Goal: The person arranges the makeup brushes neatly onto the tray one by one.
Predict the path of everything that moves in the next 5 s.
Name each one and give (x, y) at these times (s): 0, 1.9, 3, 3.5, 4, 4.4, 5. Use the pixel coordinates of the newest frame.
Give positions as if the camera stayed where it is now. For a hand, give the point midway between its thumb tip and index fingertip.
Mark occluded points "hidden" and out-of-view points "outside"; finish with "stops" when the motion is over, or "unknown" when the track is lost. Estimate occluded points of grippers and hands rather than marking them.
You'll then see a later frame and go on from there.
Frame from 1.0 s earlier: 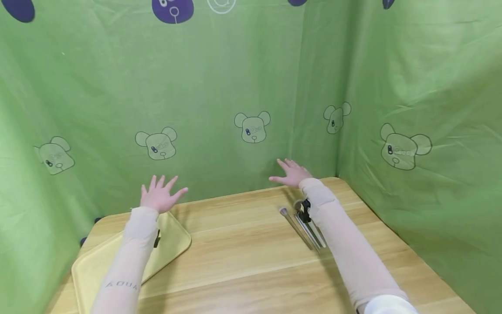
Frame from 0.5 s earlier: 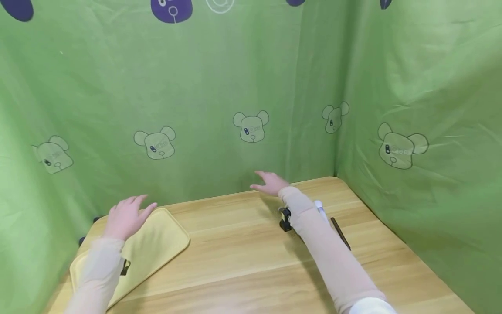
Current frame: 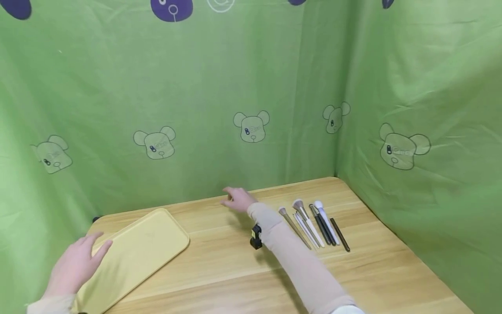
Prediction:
yellow tray: (132, 259) (138, 257) (180, 243) (202, 240) (220, 239) (232, 239) (234, 239)
left hand: (123, 236) (109, 293) (146, 265) (169, 260) (186, 253) (197, 250) (199, 255)
right hand: (234, 196) (209, 235) (246, 234) (267, 242) (285, 247) (296, 250) (298, 246)

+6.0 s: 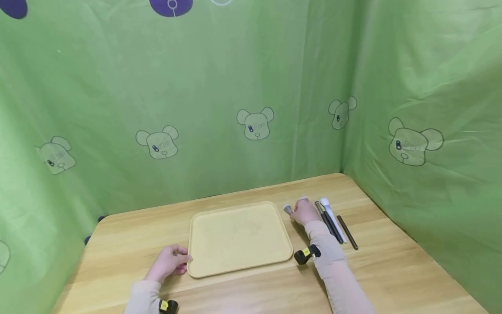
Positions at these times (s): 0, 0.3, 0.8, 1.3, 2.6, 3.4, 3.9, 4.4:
tan-handled fluffy makeup brush: (294, 218) (294, 218) (294, 217) (295, 217) (274, 222) (275, 225) stops
right hand: (305, 213) (306, 212) (309, 212) (308, 213) (283, 212) (285, 218) stops

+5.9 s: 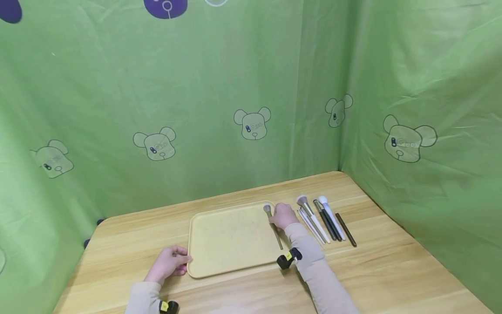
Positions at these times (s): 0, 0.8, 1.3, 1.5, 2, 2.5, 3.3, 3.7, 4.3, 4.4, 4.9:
thin cream makeup brush: (310, 227) (310, 227) (310, 227) (310, 227) (307, 225) (304, 221) (303, 223) (301, 217) (292, 215) (290, 216) (276, 218)
right hand: (285, 219) (302, 207) (315, 212) (316, 214) (318, 213) (316, 213) (312, 211) (311, 207) (301, 200) (299, 200) (284, 205)

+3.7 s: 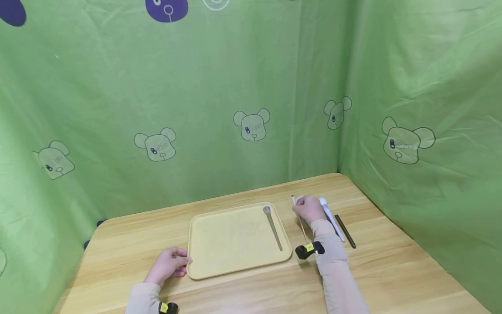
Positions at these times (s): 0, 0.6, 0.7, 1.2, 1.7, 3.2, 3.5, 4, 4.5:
thin cream makeup brush: (300, 218) (291, 216) (288, 217) (275, 219) (268, 225) (266, 231) stops
right hand: (310, 208) (300, 201) (298, 201) (283, 206) (277, 212) (275, 218) stops

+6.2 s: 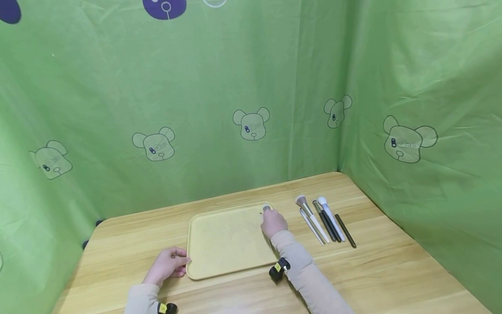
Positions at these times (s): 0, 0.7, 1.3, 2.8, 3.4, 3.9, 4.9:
slim white makeup brush: (312, 227) (312, 227) (312, 227) (312, 227) (305, 222) stops
right hand: (277, 221) (277, 219) (296, 209) (318, 211) (317, 211) (317, 212) (312, 208)

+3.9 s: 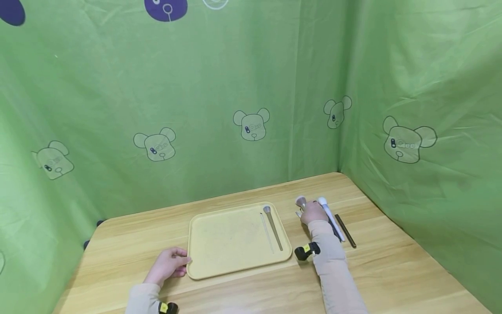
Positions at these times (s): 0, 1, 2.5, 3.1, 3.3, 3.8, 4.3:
slim white makeup brush: (304, 222) (305, 219) (272, 222) (262, 229) (261, 231) (261, 233) (262, 237)
right hand: (317, 213) (313, 208) (281, 207) (271, 217) (270, 219) stops

